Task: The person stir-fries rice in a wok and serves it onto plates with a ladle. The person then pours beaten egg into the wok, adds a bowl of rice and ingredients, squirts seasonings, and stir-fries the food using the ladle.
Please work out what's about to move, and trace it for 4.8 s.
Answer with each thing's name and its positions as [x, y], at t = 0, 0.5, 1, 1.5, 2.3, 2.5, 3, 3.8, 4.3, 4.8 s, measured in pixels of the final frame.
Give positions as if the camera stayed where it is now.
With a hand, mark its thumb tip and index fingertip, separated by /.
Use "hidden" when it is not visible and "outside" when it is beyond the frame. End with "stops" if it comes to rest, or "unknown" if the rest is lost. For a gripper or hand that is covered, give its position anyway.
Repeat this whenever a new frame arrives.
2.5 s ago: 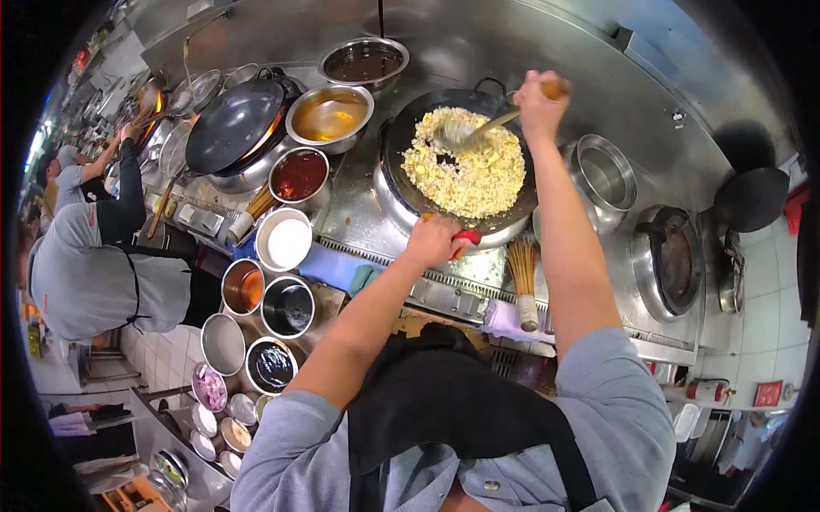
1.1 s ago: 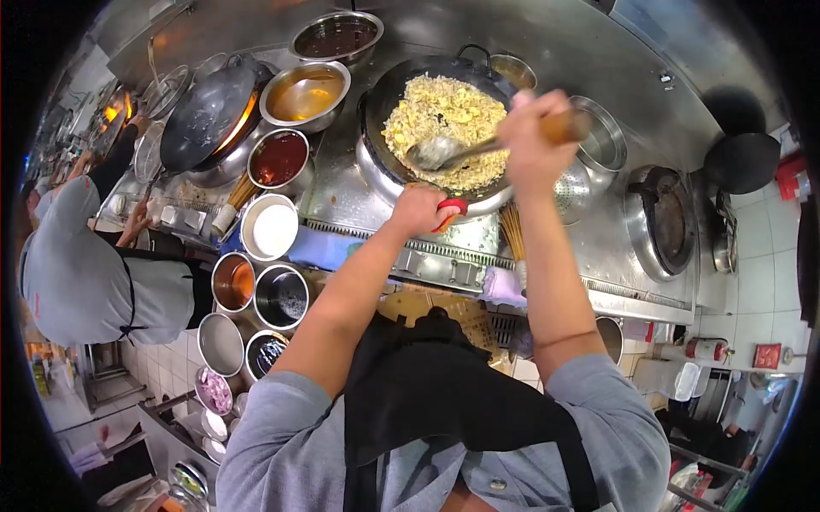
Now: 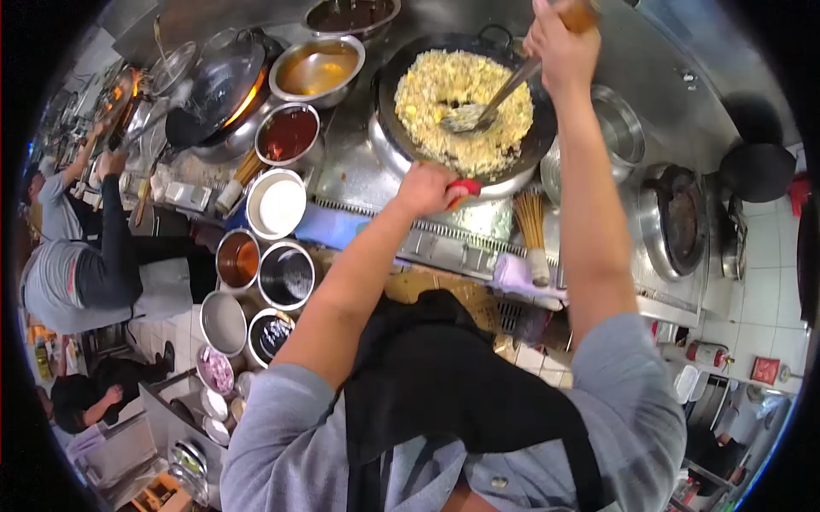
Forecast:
black wok with fried rice: [464, 109] [470, 108] [469, 109] [467, 108] [467, 112] [466, 109] [476, 116] [465, 111] [468, 114] [469, 133]
long metal ladle with wooden grip: [510, 87] [513, 80] [520, 102] [526, 142] [495, 150] [504, 170] [461, 134] [518, 190] [500, 199] [508, 197]
red and orange pot-holder cloth: [461, 189] [462, 189] [461, 190] [458, 189] [459, 186] [459, 187] [456, 187] [460, 189] [469, 192] [482, 235]
left hand: [465, 192]/[451, 186] [466, 196]/[450, 189] [465, 190]/[447, 186] [464, 191]/[445, 187] [462, 189]/[446, 184] [462, 188]/[446, 183] [462, 188]/[447, 183] [459, 190]/[447, 185] [473, 193]/[457, 191] [488, 241]/[469, 238]
right hand: [539, 17]/[553, 39] [550, 4]/[557, 20] [540, 38]/[550, 58] [568, 96]/[571, 119] [505, 232]/[511, 205] [531, 254]/[537, 222] [486, 208]/[490, 184] [537, 258]/[542, 232] [530, 294]/[540, 257] [550, 277]/[547, 244]

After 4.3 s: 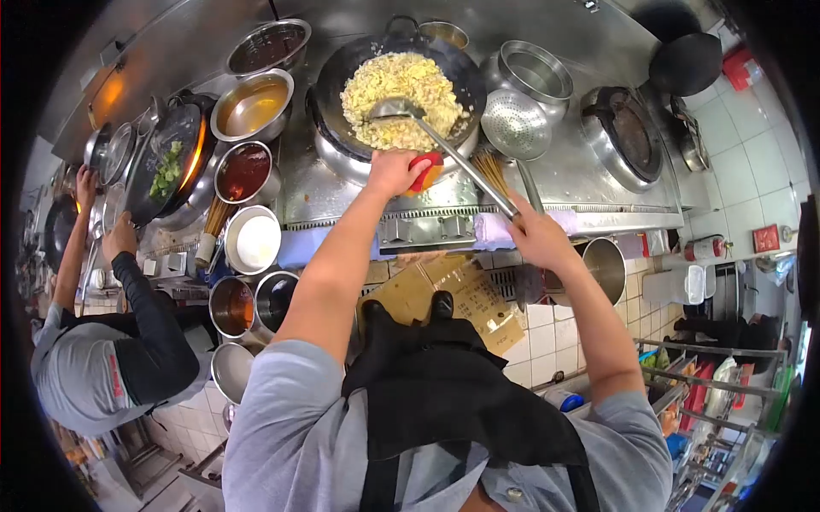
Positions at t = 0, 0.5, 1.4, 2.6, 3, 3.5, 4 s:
black wok with fried rice: [401, 97] [408, 111] [409, 123] [398, 95] [409, 127] [399, 109] [402, 132]
long metal ladle with wooden grip: [455, 155] [461, 146] [459, 146] [446, 155] [540, 191] [473, 168] [448, 130]
red and orange pot-holder cloth: [425, 165] [451, 197] [458, 222] [421, 169] [465, 165] [437, 174] [448, 222]
left hand: [429, 164]/[414, 169] [458, 200]/[440, 204] [461, 209]/[439, 214] [424, 161]/[411, 166] [465, 165]/[443, 171] [450, 185]/[433, 195] [452, 215]/[434, 221]
right hand: [515, 228]/[510, 193] [525, 202]/[511, 176] [519, 230]/[511, 200] [497, 211]/[494, 186] [627, 252]/[603, 211] [552, 231]/[536, 201] [513, 204]/[501, 177]

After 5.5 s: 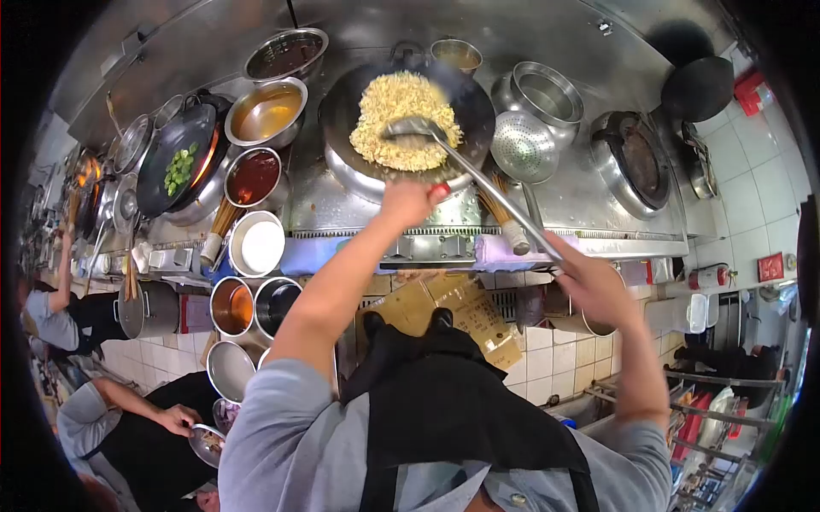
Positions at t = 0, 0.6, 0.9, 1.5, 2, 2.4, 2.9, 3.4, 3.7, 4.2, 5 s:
black wok with fried rice: [406, 120] [413, 142] [405, 151] [400, 119] [401, 114] [399, 114] [403, 111] [412, 116] [415, 115] [422, 111] [407, 110]
long metal ladle with wooden grip: [479, 178] [459, 160] [519, 229] [524, 115] [451, 125] [427, 144] [443, 140] [448, 128] [447, 164] [420, 140] [418, 147]
red and orange pot-holder cloth: [438, 192] [455, 241] [457, 236] [437, 179] [426, 183] stops
left hand: [447, 194]/[427, 206] [458, 226]/[440, 229] [465, 220]/[439, 231] [442, 186]/[427, 189] [433, 185]/[418, 184] [430, 181]/[416, 180] stops
right hand: [565, 279]/[553, 233] [521, 229]/[508, 198] [619, 294]/[596, 258] [594, 236]/[589, 189] [488, 160]/[488, 157] [469, 194]/[467, 171] [471, 210]/[479, 190] [467, 183]/[465, 170] [473, 200]/[465, 196] [450, 187]/[445, 162] [458, 203]/[458, 185]

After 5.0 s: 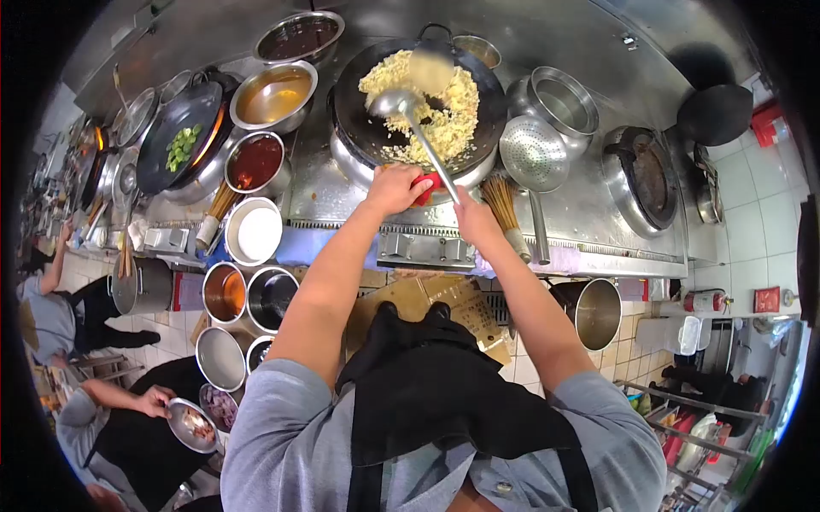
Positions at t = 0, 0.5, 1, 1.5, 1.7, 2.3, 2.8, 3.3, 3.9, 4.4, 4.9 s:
black wok with fried rice: [419, 106] [421, 108] [419, 142] [412, 123] [410, 149] [414, 110] [422, 104] [423, 111] [422, 127] [413, 153] [407, 119]
long metal ladle with wooden grip: [427, 146] [434, 156] [525, 233] [479, 206] [521, 236] [505, 208] [469, 174] [463, 177] [473, 160] [521, 242] [458, 170]
red and orange pot-holder cloth: [427, 184] [429, 187] [468, 205] [444, 202] [461, 223] [438, 181] [429, 185] [441, 189] [454, 223] [466, 233] [453, 193]
left hand: [431, 184]/[419, 181] [434, 187]/[419, 189] [473, 202]/[450, 204] [454, 213]/[435, 220] [470, 214]/[445, 216] [442, 187]/[427, 183] [433, 184]/[417, 181] [444, 189]/[429, 190] [460, 237]/[441, 239] [475, 224]/[450, 223] [459, 202]/[441, 201]
right hand: [463, 208]/[465, 189] [468, 212]/[468, 189] [595, 305]/[576, 261] [547, 278]/[534, 239] [591, 303]/[572, 263] [555, 272]/[553, 244] [511, 225]/[508, 199] [502, 234]/[500, 206] [520, 234]/[509, 204] [603, 317]/[583, 280] [502, 220]/[491, 194]

